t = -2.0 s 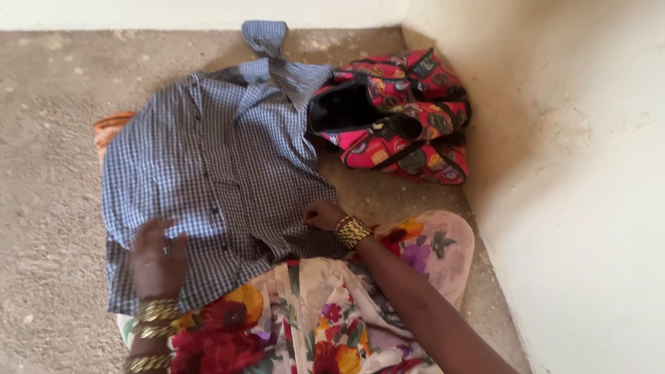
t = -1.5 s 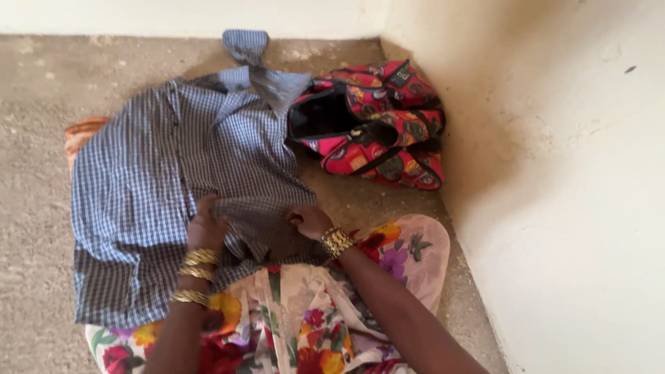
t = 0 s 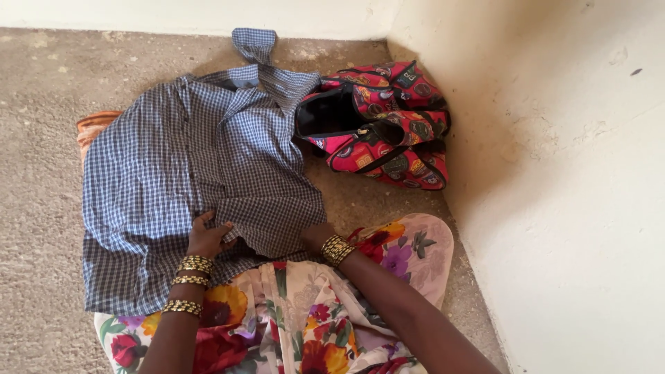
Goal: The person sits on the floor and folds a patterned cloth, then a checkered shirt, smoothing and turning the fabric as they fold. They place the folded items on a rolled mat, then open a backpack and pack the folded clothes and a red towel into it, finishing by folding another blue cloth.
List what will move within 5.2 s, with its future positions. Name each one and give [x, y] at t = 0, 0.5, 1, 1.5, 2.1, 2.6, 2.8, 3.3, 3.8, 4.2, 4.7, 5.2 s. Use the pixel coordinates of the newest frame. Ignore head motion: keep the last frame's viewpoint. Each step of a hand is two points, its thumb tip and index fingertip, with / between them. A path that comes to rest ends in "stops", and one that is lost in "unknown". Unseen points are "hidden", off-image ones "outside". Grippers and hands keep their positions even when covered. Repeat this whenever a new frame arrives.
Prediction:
blue checkered shirt: [201, 182] [197, 186] [198, 184] [196, 182] [204, 181] [203, 179] [218, 177] [262, 171] [282, 187] [293, 200] [309, 185] [283, 155]
left hand: [232, 223]/[213, 213] [234, 229]/[231, 202] [302, 220]/[293, 201] [303, 205]/[302, 201] [129, 220]/[90, 244] [34, 214]/[43, 209] [101, 147]/[80, 124] [336, 231]/[263, 163] [329, 234]/[261, 187] [227, 209]/[207, 211] [321, 230]/[309, 162] [295, 218]/[268, 163]
right hand: [309, 250]/[313, 248] [306, 236]/[315, 231] [319, 193]/[319, 197] [325, 186]/[312, 185] [331, 200]/[311, 180] [336, 183]/[319, 172] [305, 197]/[295, 197] [319, 182]/[303, 165] [353, 191]/[334, 177] [347, 205]/[327, 197] [366, 182]/[370, 164] [311, 206]/[297, 191]

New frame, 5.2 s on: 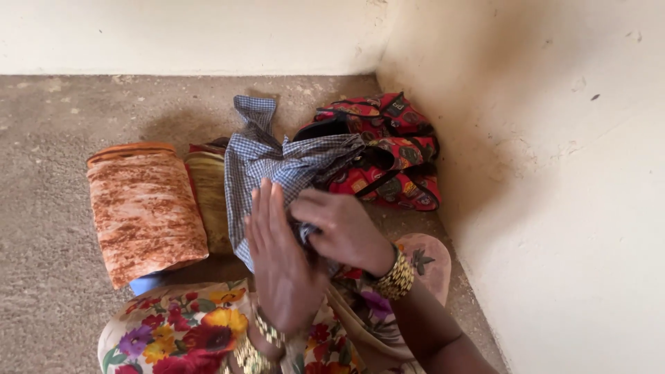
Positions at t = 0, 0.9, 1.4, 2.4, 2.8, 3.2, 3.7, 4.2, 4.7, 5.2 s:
blue checkered shirt: [283, 182] [286, 185] [301, 190] [453, 215] [353, 129] [264, 154] [260, 118] [218, 118] [233, 173] [213, 75]
left hand: [295, 242]/[268, 189] [225, 211]/[230, 192] [257, 226]/[271, 184] [296, 228]/[298, 202] [154, 112]/[143, 98] [35, 144]/[44, 127] [108, 103]/[133, 94] unknown
right hand: [310, 230]/[297, 215] [340, 192]/[330, 178] [372, 161]/[371, 151] [594, 239]/[600, 224] [554, 114]/[556, 108] [492, 140]/[497, 142] [426, 103]/[427, 99] [465, 120]/[475, 113] [408, 123]/[407, 129] [482, 75]/[479, 77]

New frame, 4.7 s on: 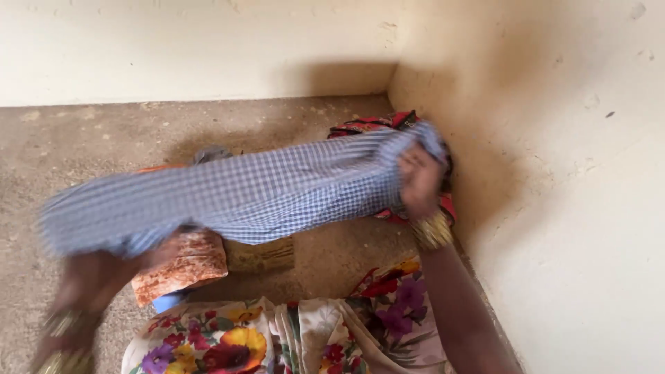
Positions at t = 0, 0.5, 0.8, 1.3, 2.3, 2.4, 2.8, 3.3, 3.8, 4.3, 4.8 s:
blue checkered shirt: [249, 192] [232, 102] [251, 229] [244, 264] [259, 279] [261, 280] [256, 279] [260, 255] [249, 255] [256, 264] [254, 263]
left hand: [72, 212]/[114, 203] [23, 152]/[28, 122] [110, 289]/[120, 268] [243, 252]/[233, 229] [252, 278]/[223, 247] [252, 278]/[222, 248] [239, 266]/[221, 247] [224, 205]/[208, 204] [236, 217]/[242, 197] [260, 245]/[263, 239] [204, 235]/[229, 230]
right hand: [421, 140]/[419, 146] [493, 92]/[490, 94] [423, 208]/[415, 203] [338, 242]/[329, 234] [233, 171]/[240, 176] [227, 167]/[229, 171] [221, 184]/[221, 177] [233, 262]/[225, 259] [280, 187]/[267, 152] [351, 190]/[331, 184] [351, 209]/[347, 213]

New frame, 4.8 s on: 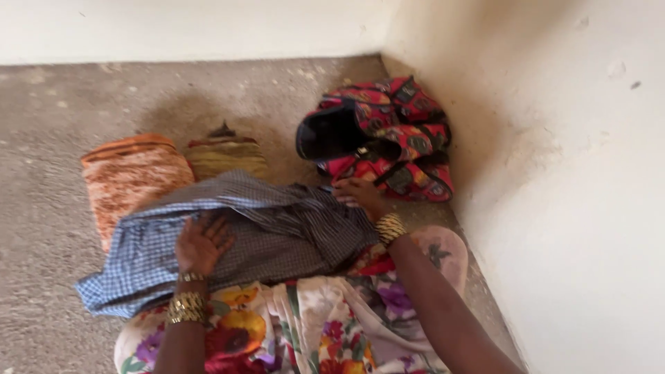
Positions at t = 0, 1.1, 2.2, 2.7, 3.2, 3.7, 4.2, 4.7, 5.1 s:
blue checkered shirt: [244, 239] [229, 238] [223, 241] [220, 239] [225, 242] [224, 240] [223, 238] [210, 240] [206, 242]
left hand: [189, 213]/[215, 206] [229, 214]/[232, 225] [281, 224]/[274, 234] [279, 213]/[292, 210] [278, 223]/[269, 210] [255, 221]/[249, 219] [279, 225]/[278, 227] [209, 217]/[236, 219] [249, 224]/[240, 214]
right hand: [343, 181]/[338, 186] [307, 216]/[308, 199] [332, 191]/[336, 178] [307, 217]/[301, 191] [304, 239]/[301, 212] [317, 213]/[323, 203] [351, 213]/[368, 204] [287, 205]/[281, 191] [293, 219]/[296, 223]

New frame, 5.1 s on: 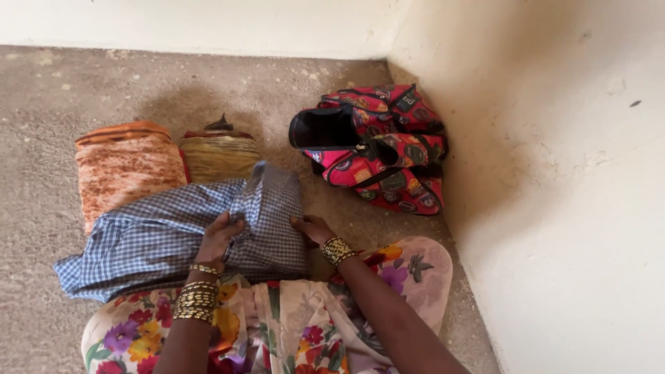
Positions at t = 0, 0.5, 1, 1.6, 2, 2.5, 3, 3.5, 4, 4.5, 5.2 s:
blue checkered shirt: [197, 234] [210, 230] [230, 239] [221, 240] [218, 243] [236, 228] [271, 218] [239, 230] [239, 234] [297, 213] [276, 225]
left hand: [241, 220]/[234, 209] [240, 220]/[230, 205] [285, 220]/[274, 210] [229, 220]/[253, 217] [247, 222]/[252, 223] [240, 197]/[253, 202] [244, 213]/[248, 211] [235, 228]/[222, 228] [232, 237]/[215, 238] [275, 210]/[282, 208] [265, 226]/[250, 219]
right hand: [287, 219]/[290, 223] [308, 201]/[309, 200] [322, 204]/[327, 200] [287, 230]/[280, 222] [260, 243]/[257, 216] [279, 215]/[273, 217] [297, 207]/[307, 182] [265, 235]/[270, 218] [264, 233]/[264, 223] [314, 205]/[286, 215] [314, 201]/[300, 202]

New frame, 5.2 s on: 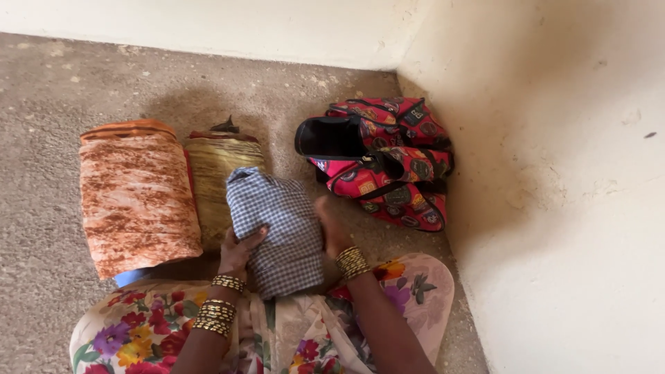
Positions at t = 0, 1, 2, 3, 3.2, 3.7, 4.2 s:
blue checkered shirt: [275, 231] [236, 184] [231, 187] stops
red patterned backpack: [379, 160] [379, 160] [380, 158] [348, 200] [353, 195] [356, 200] [348, 196]
left hand: [264, 230]/[249, 222] [269, 233]/[237, 201] [263, 235]/[236, 207] [317, 232]/[297, 213] [316, 244]/[301, 218] [329, 172]/[322, 147] [327, 189]/[323, 178]
right hand: [315, 208]/[300, 208] [229, 203]/[235, 174] [318, 181]/[322, 171] [332, 210]/[339, 194] [361, 172]/[371, 137] [374, 174]/[387, 140] [348, 183]/[352, 166]

